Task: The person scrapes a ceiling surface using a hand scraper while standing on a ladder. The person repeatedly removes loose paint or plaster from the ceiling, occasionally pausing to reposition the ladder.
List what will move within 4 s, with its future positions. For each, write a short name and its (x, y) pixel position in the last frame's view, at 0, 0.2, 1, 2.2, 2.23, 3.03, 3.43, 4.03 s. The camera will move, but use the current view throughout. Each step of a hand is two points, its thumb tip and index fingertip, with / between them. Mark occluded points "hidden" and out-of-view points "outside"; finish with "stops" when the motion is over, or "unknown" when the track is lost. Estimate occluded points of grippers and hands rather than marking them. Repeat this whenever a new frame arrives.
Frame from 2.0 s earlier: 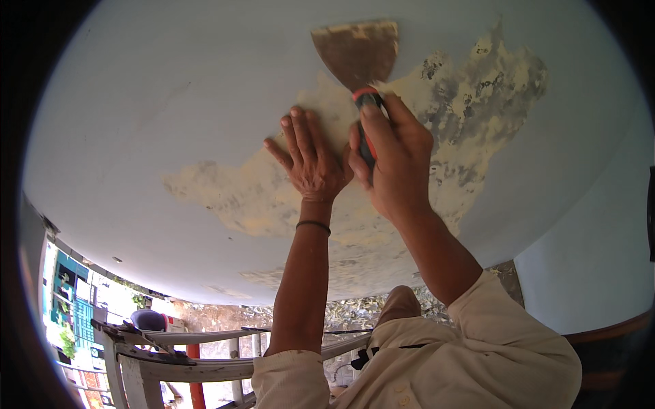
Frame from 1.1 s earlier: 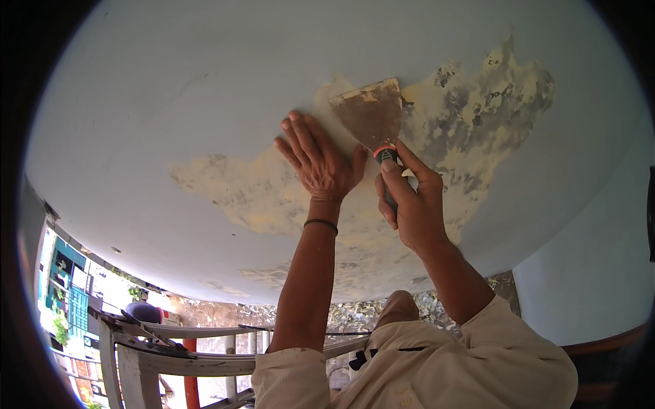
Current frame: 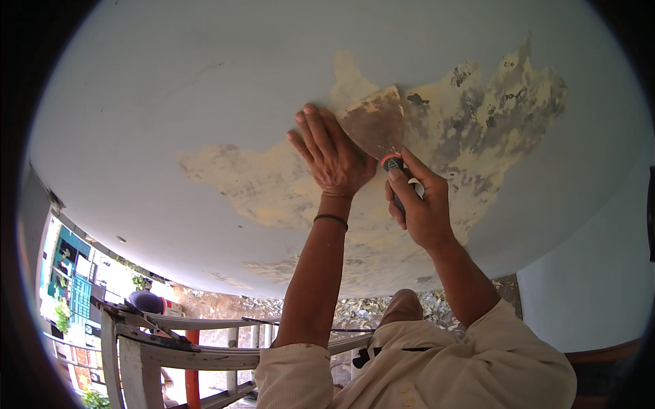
metal scraper with red and black handle: (389, 153) (383, 128) (419, 181) (348, 155) (343, 151) (354, 132) (364, 132) (424, 170)
left hand: (375, 138)/(319, 111) (375, 139)/(317, 111) (377, 138)/(324, 107) (359, 147)/(332, 108) (360, 146)/(330, 109) (349, 138)/(324, 110) (338, 138)/(322, 109) (361, 135)/(317, 109)
right hand: (392, 168)/(387, 147) (390, 148)/(387, 123) (424, 186)/(417, 181) (355, 147)/(349, 153) (352, 146)/(346, 152) (358, 129)/(344, 141) (365, 131)/(351, 137) (427, 169)/(415, 175)

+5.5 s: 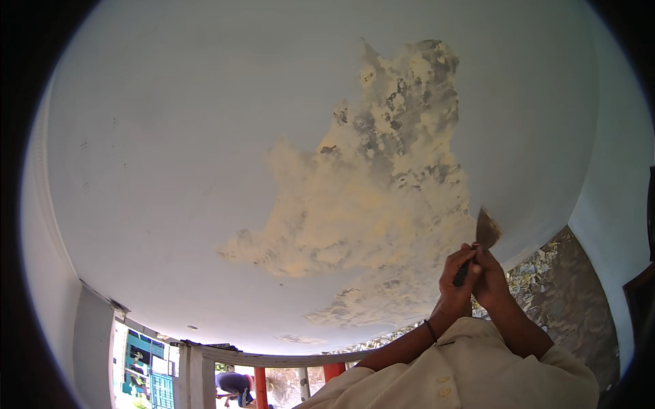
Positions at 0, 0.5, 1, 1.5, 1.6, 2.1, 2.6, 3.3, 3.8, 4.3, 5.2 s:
metal scraper with red and black handle: (478, 246) (417, 232) (273, 210) (272, 191) (272, 189) (277, 181) (276, 181) (262, 208) (277, 188) (303, 175) (489, 234)
left hand: (475, 265)/(471, 253) (391, 248)/(409, 251) (236, 262)/(258, 252) (238, 233)/(260, 229) (237, 234)/(258, 230) (238, 220)/(257, 220) (233, 221)/(253, 222) (228, 260)/(246, 251) (237, 236)/(261, 228) (261, 208)/(284, 204) (513, 299)/(512, 283)
right hand: (483, 247)/(475, 244) (433, 238)/(422, 246) (483, 293)/(493, 282) (493, 309)/(503, 300) (487, 306)/(497, 298) (485, 314)/(494, 302) (479, 315)/(488, 304) (487, 319)/(496, 309) (484, 317)/(494, 308) (480, 312)/(490, 305) (505, 219)/(480, 225)

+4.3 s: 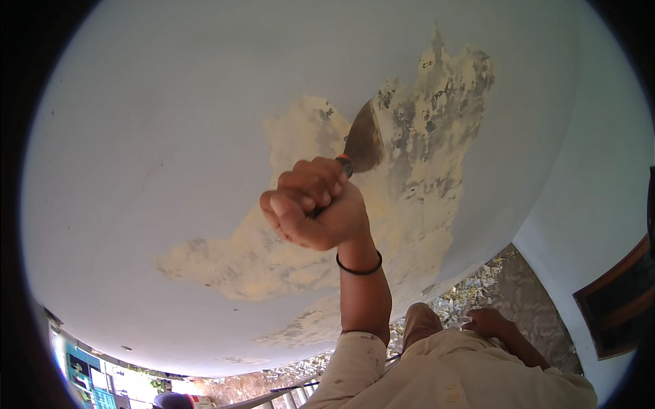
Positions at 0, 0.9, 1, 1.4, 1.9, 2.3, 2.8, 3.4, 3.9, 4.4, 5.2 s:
metal scraper with red and black handle: (347, 162) (517, 252) (531, 246) (507, 262) (482, 255) (410, 189) (389, 178) (389, 174) (387, 172) (386, 159) (405, 142)
left hand: (266, 205)/(302, 204) (543, 309)/(541, 295) (543, 320)/(543, 302) (411, 163)/(358, 137) (364, 155)/(343, 122) (366, 189)/(342, 154) (374, 192)/(355, 157) (383, 198)/(350, 153) (379, 194)/(355, 156) (376, 192)/(357, 158) (362, 181)/(327, 154)
right hand: (464, 327)/(471, 320) (532, 238)/(506, 243) (545, 235)/(521, 237) (508, 262)/(506, 263) (485, 259)/(479, 261) (419, 191)/(405, 199) (399, 177)/(389, 189) (400, 173)/(388, 186) (399, 172)/(389, 186) (395, 159)/(382, 169) (415, 140)/(401, 149)

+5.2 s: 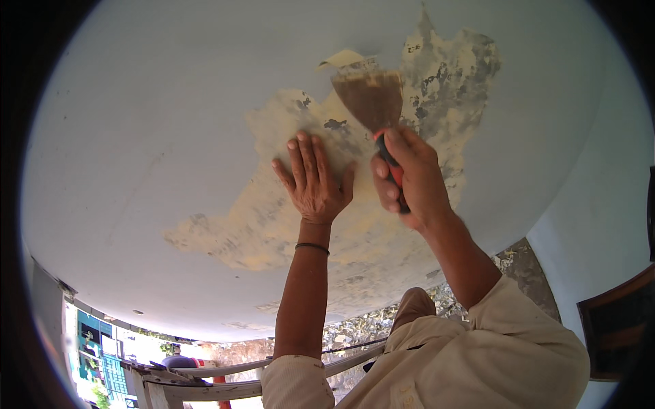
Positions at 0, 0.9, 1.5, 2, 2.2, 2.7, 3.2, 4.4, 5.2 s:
metal scraper with red and black handle: (382, 130) (395, 112) (406, 94) (367, 151) (358, 142) (367, 157) (371, 144) (365, 137) (372, 104)
left hand: (351, 164)/(314, 138) (342, 186)/(321, 163) (340, 188)/(322, 167) (345, 186)/(328, 164) (345, 184)/(330, 163) (344, 185)/(329, 163) (346, 185)/(330, 163) (355, 189)/(334, 170) (353, 187)/(329, 168)
right hand: (392, 128)/(378, 137) (404, 107)/(392, 118) (420, 93)/(406, 104) (376, 153)/(368, 164) (368, 143)/(359, 154) (377, 155)/(370, 168) (382, 139)/(370, 151) (374, 131)/(365, 144) (383, 99)/(373, 115)

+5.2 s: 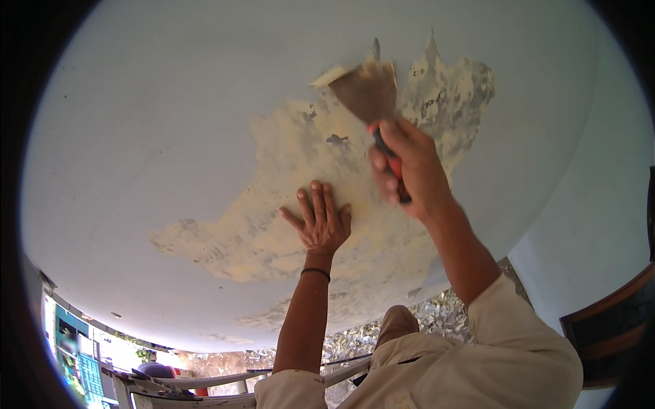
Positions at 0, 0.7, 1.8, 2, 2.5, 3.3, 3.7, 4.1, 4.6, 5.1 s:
metal scraper with red and black handle: (376, 123) (351, 154) (326, 113) (341, 172) (404, 188) (414, 156) (417, 93) (414, 86) (411, 78) (415, 70)
right hand: (387, 119)/(376, 134) (360, 154)/(351, 167) (337, 113)/(327, 127) (352, 173)/(341, 183) (415, 188)/(401, 195) (425, 148)/(412, 160) (432, 87)/(415, 101) (428, 86)/(413, 98) (428, 73)/(411, 84) (430, 72)/(416, 83)

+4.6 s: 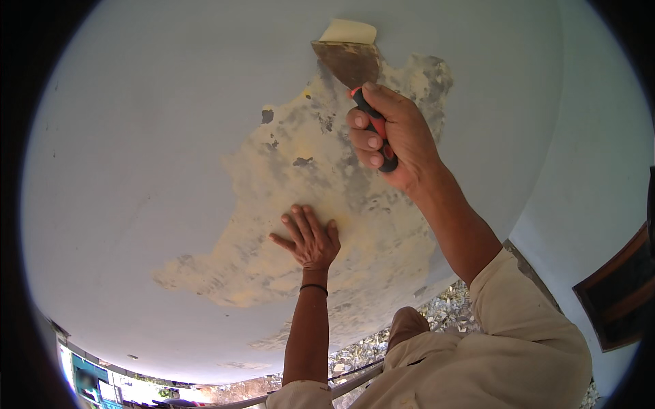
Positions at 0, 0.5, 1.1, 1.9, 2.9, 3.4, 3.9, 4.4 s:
metal scraper with red and black handle: (357, 90) (360, 82) (356, 79) (352, 87) outside (351, 97) (350, 41) (335, 56)
right hand: (371, 82)/(358, 96) (374, 80)/(364, 94) (365, 75)/(356, 90) (360, 82)/(352, 97) outside (365, 90)/(349, 104) (363, 40)/(345, 53) (350, 55)/(334, 70)

